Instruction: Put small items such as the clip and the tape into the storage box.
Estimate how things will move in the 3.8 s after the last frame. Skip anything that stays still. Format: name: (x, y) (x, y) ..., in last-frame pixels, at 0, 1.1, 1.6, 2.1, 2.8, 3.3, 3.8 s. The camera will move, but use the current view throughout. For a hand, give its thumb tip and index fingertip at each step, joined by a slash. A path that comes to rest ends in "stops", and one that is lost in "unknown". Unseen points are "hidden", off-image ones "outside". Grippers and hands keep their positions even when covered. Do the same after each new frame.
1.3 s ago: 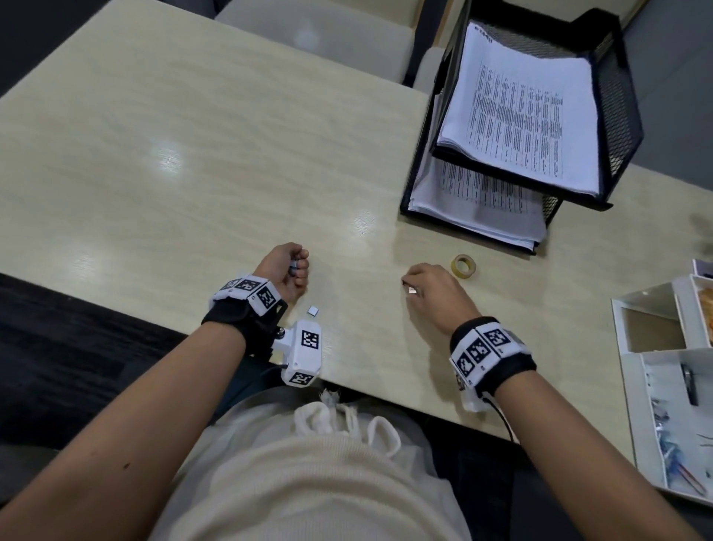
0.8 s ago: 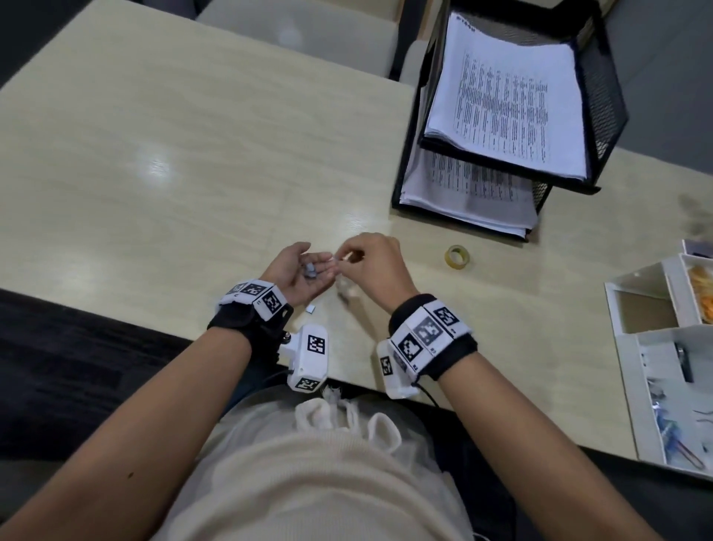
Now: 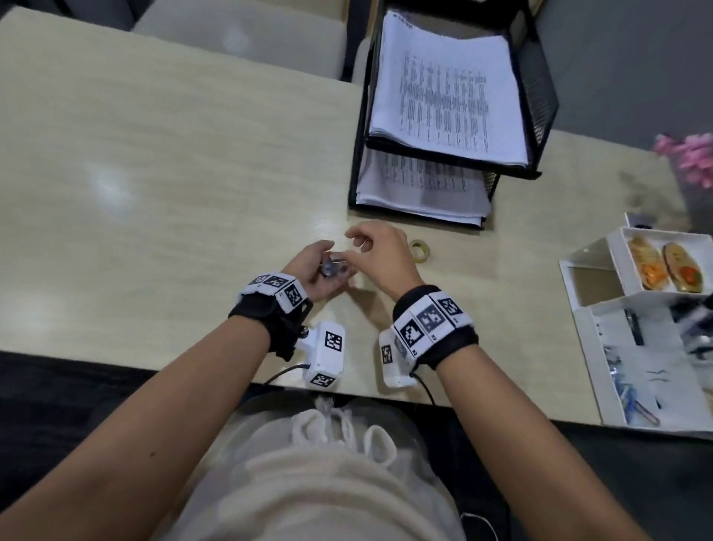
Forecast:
small roll of clear tape: (418, 251) (586, 324) (561, 319) (556, 321) (548, 325) (525, 262) (532, 188)
white storage box with stationery: (652, 329) (652, 329) (652, 329) (652, 329) (616, 321) (570, 229) (560, 149)
bunch of small metal clips: (329, 267) hidden hidden hidden (607, 363) (592, 274) (588, 190)
left hand: (334, 244)/(343, 257) (586, 325)/(603, 337) unknown
right hand: (347, 249)/(347, 238) (615, 334)/(622, 313) unknown

